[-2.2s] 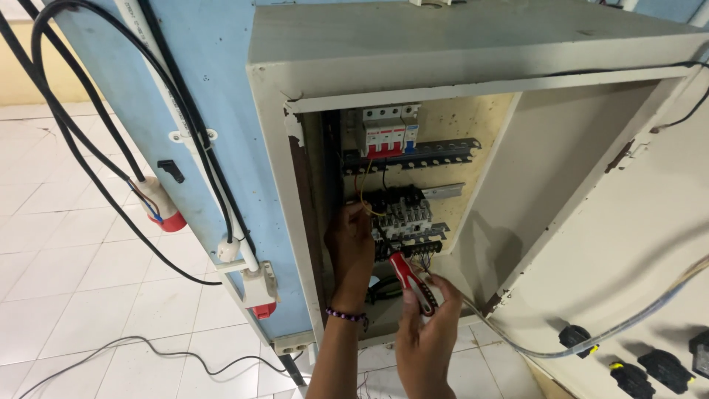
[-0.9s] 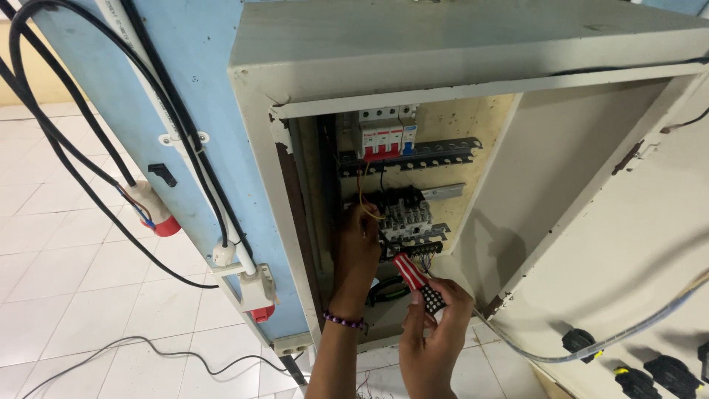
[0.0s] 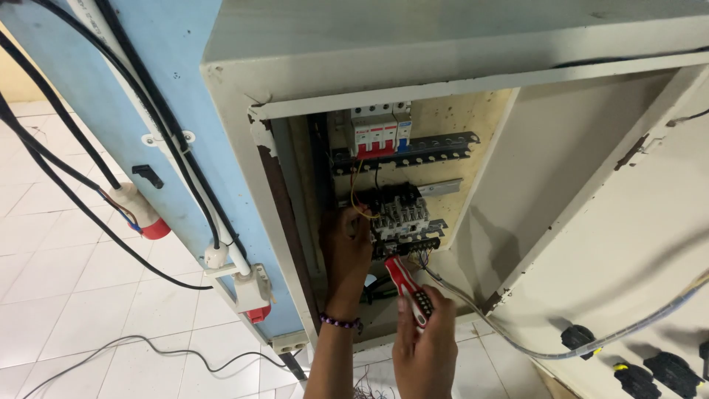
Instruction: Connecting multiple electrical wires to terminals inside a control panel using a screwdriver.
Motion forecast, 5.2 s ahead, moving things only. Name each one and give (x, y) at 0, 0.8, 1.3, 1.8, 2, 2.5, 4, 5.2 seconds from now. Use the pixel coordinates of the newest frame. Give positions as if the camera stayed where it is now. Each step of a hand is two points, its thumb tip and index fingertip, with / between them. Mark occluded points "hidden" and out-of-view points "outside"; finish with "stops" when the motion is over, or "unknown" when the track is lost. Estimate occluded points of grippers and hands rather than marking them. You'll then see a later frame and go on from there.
red and white stars-and-stripes screwdriver: (402, 278) (390, 288) (391, 287) (394, 282) (389, 282) stops
left hand: (364, 216)/(367, 209) (380, 274)/(400, 283) (361, 250)/(356, 234) (364, 219)/(370, 224) stops
right hand: (401, 303)/(421, 289) (408, 293)/(384, 293) (382, 312)/(401, 288) (390, 308)/(406, 277) (383, 303)/(400, 273) (394, 293)/(392, 282) (375, 293)/(381, 284) (380, 282)/(372, 293)

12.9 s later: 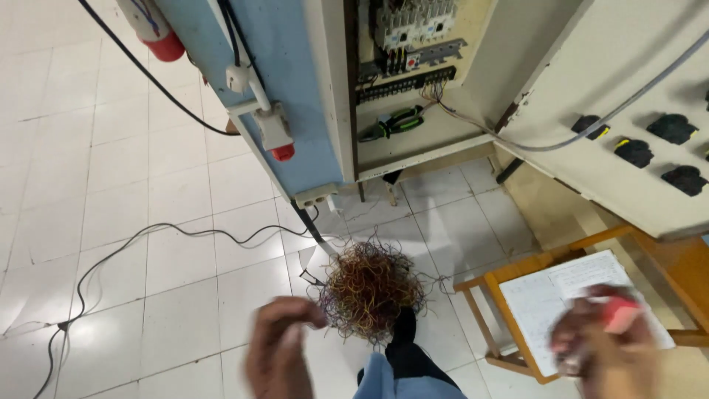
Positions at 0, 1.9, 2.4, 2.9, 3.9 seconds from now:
red and white stars-and-stripes screwdriver: (613, 318) (483, 197) (484, 205) (490, 216) (461, 79)
right hand: (533, 320)/(543, 295) (484, 205)/(481, 199) (484, 211)/(481, 205) (491, 223)/(491, 219) (467, 103)/(476, 80)

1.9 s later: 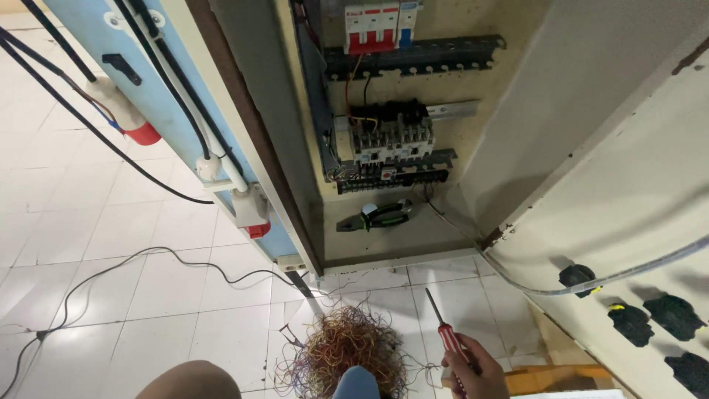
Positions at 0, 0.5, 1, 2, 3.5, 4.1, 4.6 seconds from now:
red and white stars-and-stripes screwdriver: (450, 339) (453, 343) (458, 359) (413, 234) (395, 219) (410, 211) (400, 215)
right hand: (448, 351)/(449, 338) (451, 353)/(451, 341) (455, 372)/(461, 361) (414, 265)/(431, 236) (388, 232)/(402, 208) (411, 226)/(420, 205) (395, 216)/(393, 216)

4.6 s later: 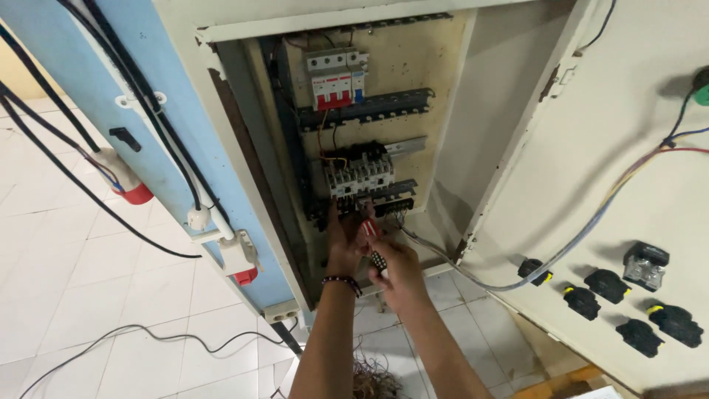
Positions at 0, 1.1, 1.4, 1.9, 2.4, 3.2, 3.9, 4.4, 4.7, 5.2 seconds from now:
red and white stars-and-stripes screwdriver: (372, 237) (371, 234) (370, 233) (373, 230) (370, 237) (363, 237) (364, 246) (362, 248) (360, 244) (360, 240)
right hand: (369, 238)/(367, 239) (368, 239)/(366, 253) (366, 249)/(370, 235) (366, 237)/(361, 245) (370, 246)/(371, 230) (358, 245)/(353, 240) (368, 238)/(362, 246) (358, 237)/(356, 243) (362, 235)/(358, 245) (359, 241)/(355, 261)

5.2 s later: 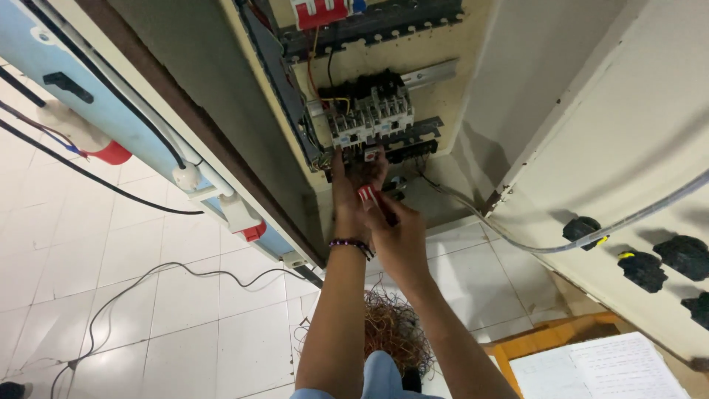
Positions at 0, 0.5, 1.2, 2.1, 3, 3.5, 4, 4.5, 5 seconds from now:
red and white stars-and-stripes screwdriver: (369, 199) (373, 203) (368, 198) (366, 203) (372, 201) (372, 202) (368, 215) stops
left hand: (345, 147)/(370, 147) (339, 146)/(370, 147) (343, 147)/(356, 146) (349, 155)/(350, 146) (344, 145)/(368, 145) (342, 149)/(367, 149) (342, 152)/(365, 151) (341, 170)/(348, 169) (340, 166)/(352, 165)
right hand: (367, 201)/(363, 224) (374, 193)/(364, 212) (365, 202)/(361, 191) (364, 207)/(363, 200) (373, 200)/(365, 199) (370, 214)/(377, 192) (369, 228)/(377, 209) (376, 232)/(382, 217) (374, 231)/(380, 218)

